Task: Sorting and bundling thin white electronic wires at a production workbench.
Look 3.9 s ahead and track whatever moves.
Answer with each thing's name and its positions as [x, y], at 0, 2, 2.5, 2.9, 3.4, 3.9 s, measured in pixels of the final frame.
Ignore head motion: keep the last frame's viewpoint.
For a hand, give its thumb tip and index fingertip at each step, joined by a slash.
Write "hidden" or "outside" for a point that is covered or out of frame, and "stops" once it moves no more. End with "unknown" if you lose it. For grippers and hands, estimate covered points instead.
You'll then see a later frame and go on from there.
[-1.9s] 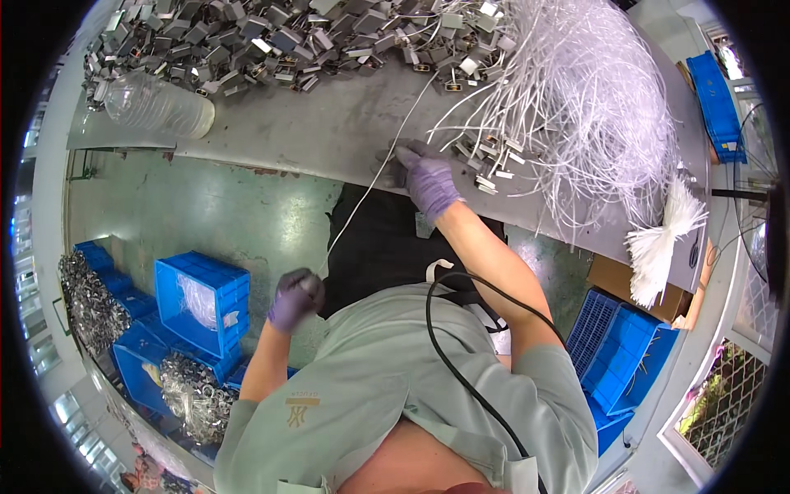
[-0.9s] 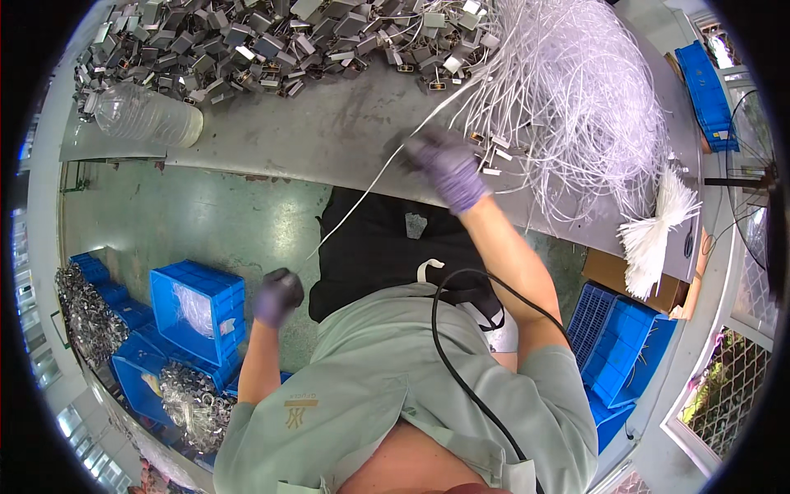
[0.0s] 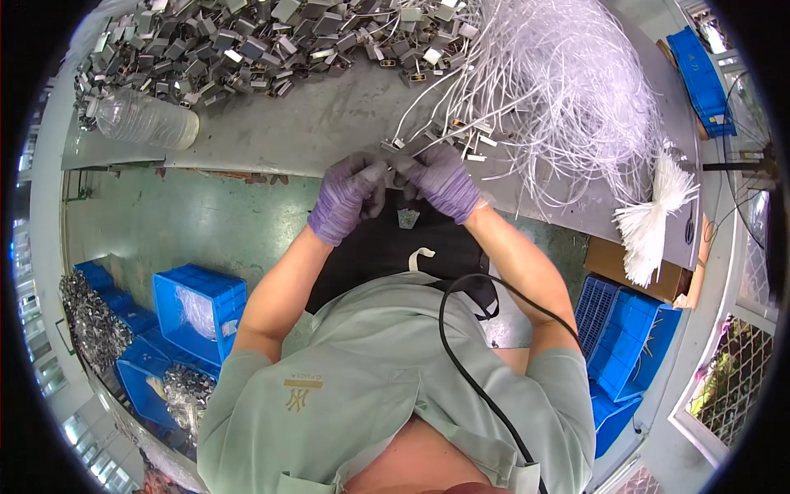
left hand: [375, 155]/[385, 175] [410, 127]/[408, 129] [399, 132]/[386, 104] [386, 149]/[376, 125] [455, 197]/[462, 161] [458, 196]/[468, 170]
right hand: [396, 161]/[397, 169] [643, 263]/[643, 256] [566, 206]/[574, 212] [560, 214]/[568, 214] [548, 309]/[553, 273] outside

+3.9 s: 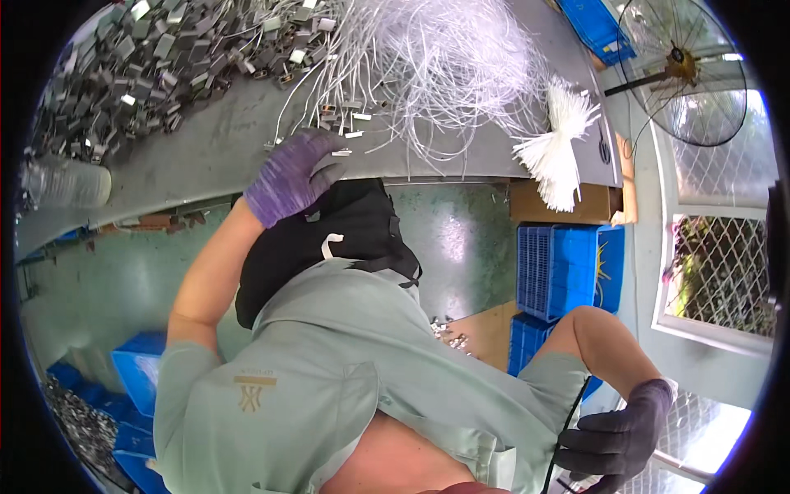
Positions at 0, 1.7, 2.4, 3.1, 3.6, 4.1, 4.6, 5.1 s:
clear plastic film strip: hidden hidden hidden [473, 156] [489, 190] [565, 241] hidden hidden
left hand: [339, 169]/[342, 144] [304, 187]/[304, 172] [300, 202]/[300, 186] [253, 181]/[248, 168] [276, 134]/[269, 120] [254, 80]/[249, 81] [249, 86]/[254, 93] [227, 277]/[230, 281]

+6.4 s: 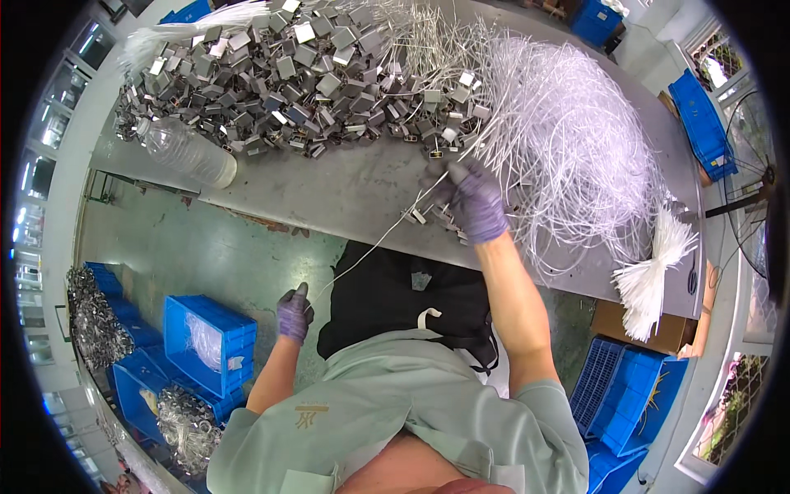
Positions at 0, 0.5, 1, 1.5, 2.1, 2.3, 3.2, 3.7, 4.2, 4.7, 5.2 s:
thin silvery-white wire with metal end piece: [417, 203] [434, 221] [446, 201] [475, 173] [471, 153] [476, 152] hidden hidden hidden hidden hidden
bundle of silvery-white wires with metal end pieces: [504, 142] [504, 142] [504, 142] [504, 142] [504, 142] [504, 142] [488, 139] stops
left hand: [303, 284]/[300, 301] [344, 295]/[338, 305] [344, 274]/[338, 307] [358, 241]/[356, 276] [404, 202]/[398, 214] [430, 190]/[423, 184] [483, 163]/[468, 166] [466, 165]/[459, 161] stops
right hand: [451, 164]/[441, 160] [460, 189]/[460, 191] [434, 204]/[436, 209] [402, 214]/[403, 215] [432, 205]/[434, 199] [504, 182]/[506, 176] [486, 176]/[488, 175] [518, 165]/[517, 160] [508, 156]/[509, 150] [491, 156]/[492, 156] [472, 162]/[467, 157]

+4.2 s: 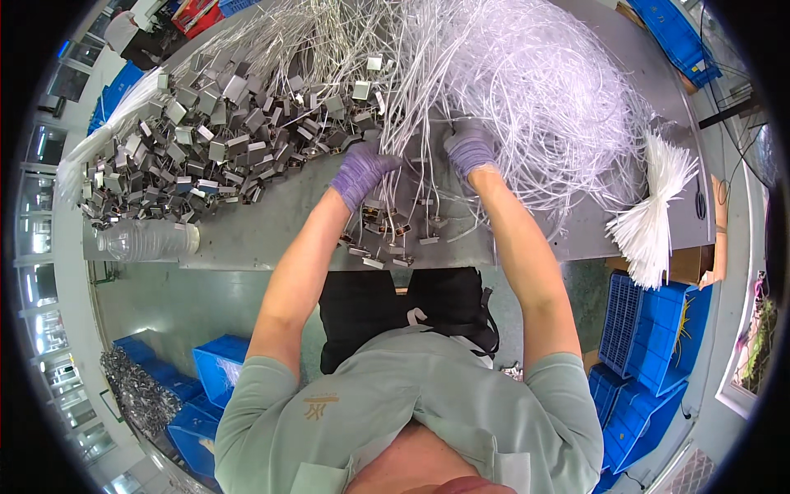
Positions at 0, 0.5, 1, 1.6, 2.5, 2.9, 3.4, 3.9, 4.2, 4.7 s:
bundle of silvery-white wires with metal end pieces: [402, 126] [401, 126] [396, 133] [411, 145] [311, 154] [273, 160] [294, 162] [256, 161] [256, 162] [233, 180]
left hand: [400, 162]/[395, 151] [398, 161]/[395, 146] [394, 161]/[395, 153] [415, 188]/[423, 157] [307, 215]/[307, 192] [297, 220]/[298, 203] [310, 256]/[307, 230] [289, 224]/[295, 184] [288, 219]/[294, 194] [274, 232]/[294, 166]
right hand: [450, 130]/[450, 122] [433, 135]/[436, 132] [405, 155]/[400, 150] [410, 176]/[399, 159] [494, 53]/[485, 65] [442, 49]/[462, 35] outside outside/[556, 5] [467, 9]/outside [496, 6]/outside

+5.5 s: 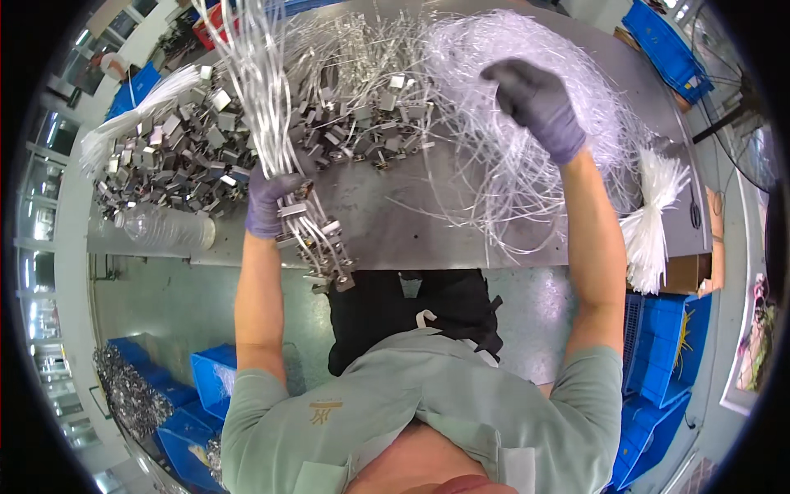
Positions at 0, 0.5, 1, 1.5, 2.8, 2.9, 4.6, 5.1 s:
bundle of silvery-white wires with metal end pieces: [275, 142] [286, 161] [274, 171] [318, 108] [247, 73] [241, 66] [275, 137] [304, 173]
tangled heap of clear plastic strips: [528, 114] [528, 114] [525, 103] [477, 128] stops
left hand: [297, 179]/[300, 137] [321, 197]/[317, 158] [307, 208]/[304, 191] [363, 160]/[312, 83] [318, 51]/[299, 28] [308, 50]/[294, 24] [274, 8]/[288, 4] [320, 12]/[322, 19]
right hand: [494, 77]/[491, 77] [423, 154]/[411, 132] [455, 159]/[454, 152] [292, 115]/[325, 34] unknown

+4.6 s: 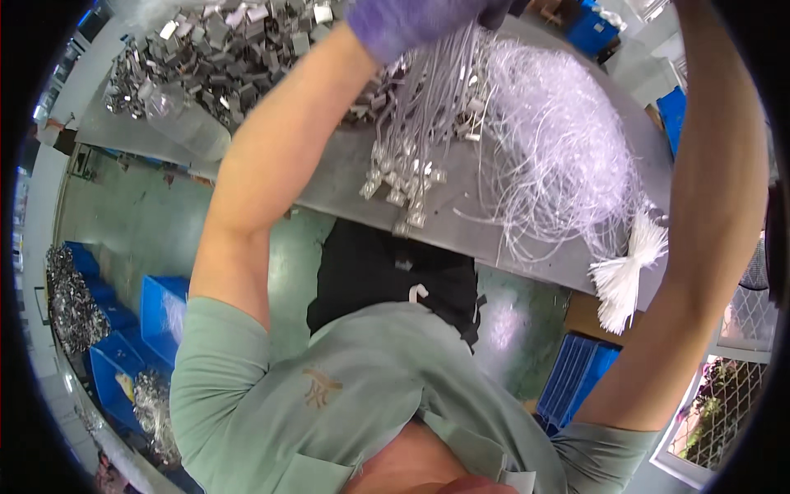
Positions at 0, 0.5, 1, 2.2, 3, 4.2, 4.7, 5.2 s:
bundle of silvery-white wires with metal end pieces: [438, 62] [424, 105] [409, 116] [422, 71] [413, 76] [411, 40] [422, 62] [429, 70]
white plastic tie: hidden hidden hidden hidden hidden hidden [373, 52] [416, 82]
left hand: outside [527, 5]/[509, 6] outside [463, 43]/[459, 41] [435, 27]/[432, 31] [450, 66]/[440, 50] [445, 104]/[444, 70] [448, 106]/[442, 80]

